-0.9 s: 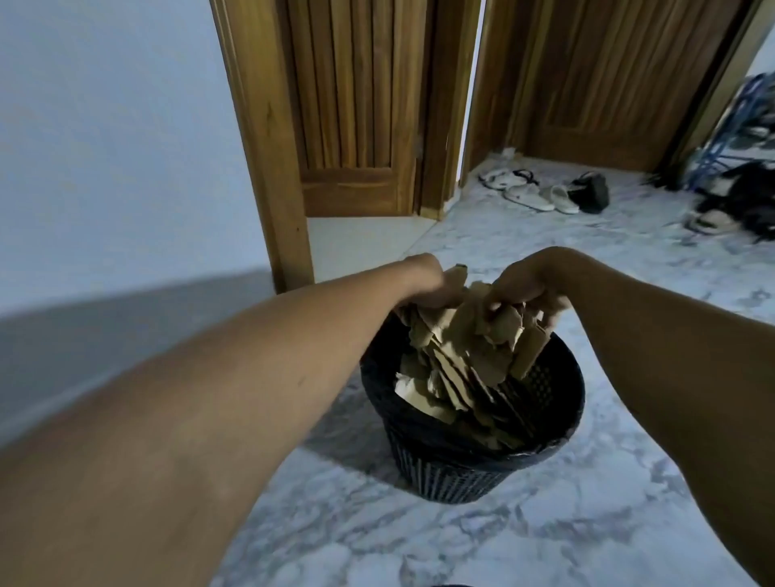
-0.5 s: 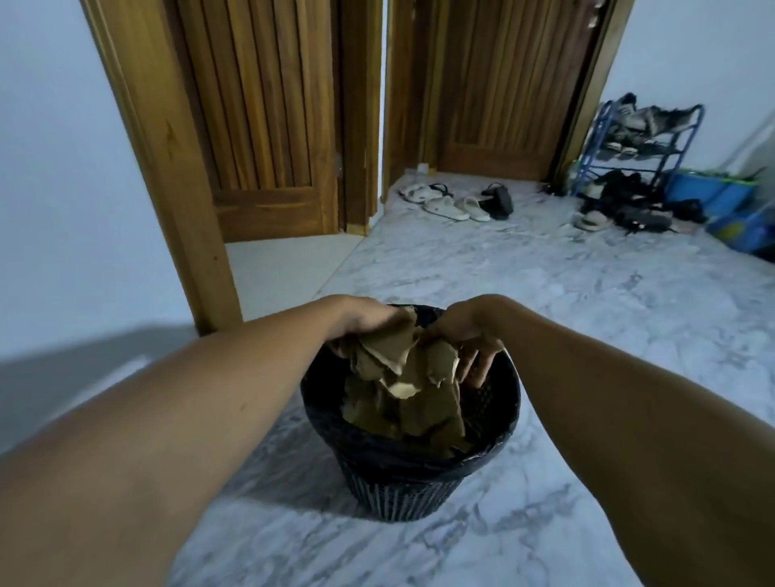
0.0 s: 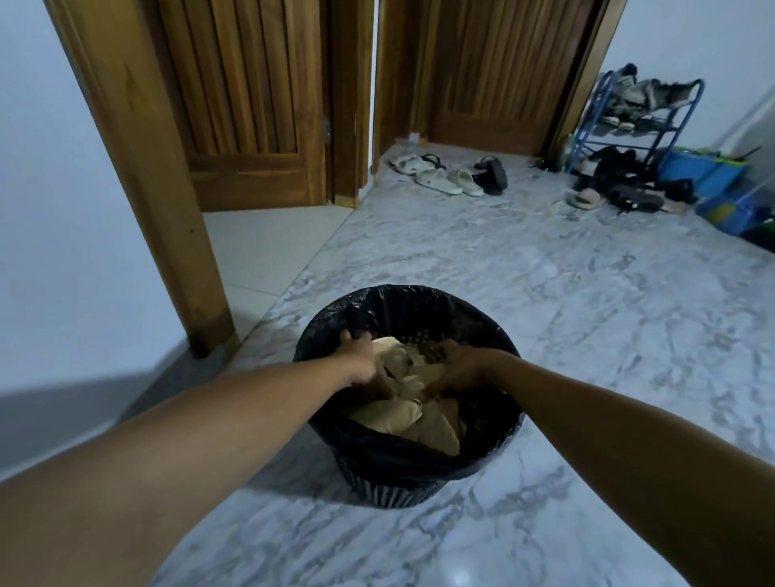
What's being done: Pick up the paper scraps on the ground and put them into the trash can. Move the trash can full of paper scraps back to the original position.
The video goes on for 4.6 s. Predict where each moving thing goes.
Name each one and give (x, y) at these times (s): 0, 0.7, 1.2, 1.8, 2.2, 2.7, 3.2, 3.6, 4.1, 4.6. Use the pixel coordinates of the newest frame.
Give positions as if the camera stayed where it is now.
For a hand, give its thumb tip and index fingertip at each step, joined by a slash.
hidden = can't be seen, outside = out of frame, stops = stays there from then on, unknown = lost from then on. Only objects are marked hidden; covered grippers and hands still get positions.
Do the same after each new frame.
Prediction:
torn brown cardboard scraps: (409, 397) (405, 396) (422, 310) stops
black lined mesh trash can: (407, 397) (407, 397) (408, 398) (429, 337) (431, 320) (427, 257) (478, 30) hidden hidden outside
left hand: (367, 366)/(364, 332) (392, 394)/(375, 380) (333, 333)/(339, 328) (369, 333)/(350, 294) (372, 319)/(371, 289) (361, 299)/(350, 260) (320, 94)/(268, 103) unknown
right hand: (421, 395)/(438, 347) (438, 398)/(440, 370) (510, 375)/(509, 356) (472, 345)/(487, 317) (494, 324)/(491, 295) (500, 300)/(501, 269) (644, 133)/(774, 97) unknown

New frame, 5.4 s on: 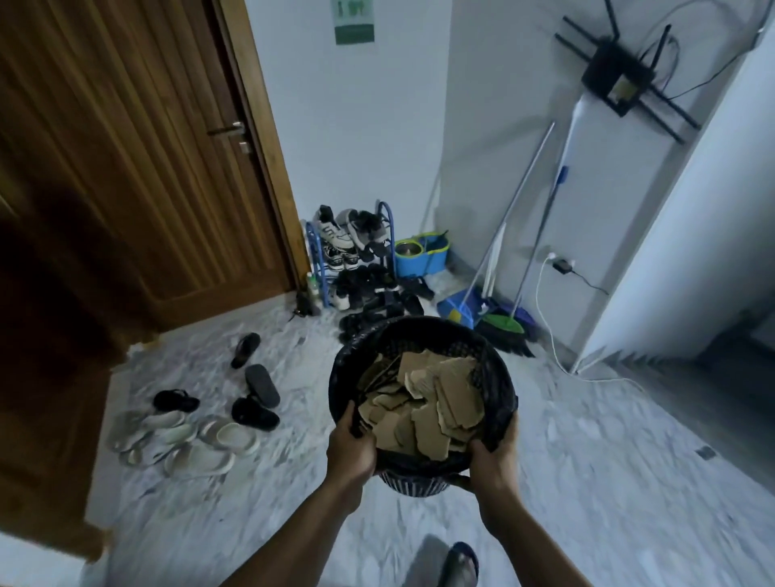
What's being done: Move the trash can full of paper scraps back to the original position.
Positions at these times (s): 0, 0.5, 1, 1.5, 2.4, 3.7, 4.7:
black lined mesh trash can: (421, 404) (461, 279) (512, 230) (538, 265) (526, 342) (545, 323) (545, 328)
left hand: (372, 426)/(349, 399) (432, 289)/(411, 278) (486, 233)/(478, 223) (518, 261)/(499, 247) (505, 334)/(496, 325) (524, 326)/(520, 327) (516, 334)/(513, 313)
right hand: (472, 444)/(510, 399) (492, 296)/(514, 274) (531, 248)/(555, 236) (548, 288)/(569, 284) (523, 362)/(524, 367) (536, 337)/(533, 342) (535, 353)/(565, 353)

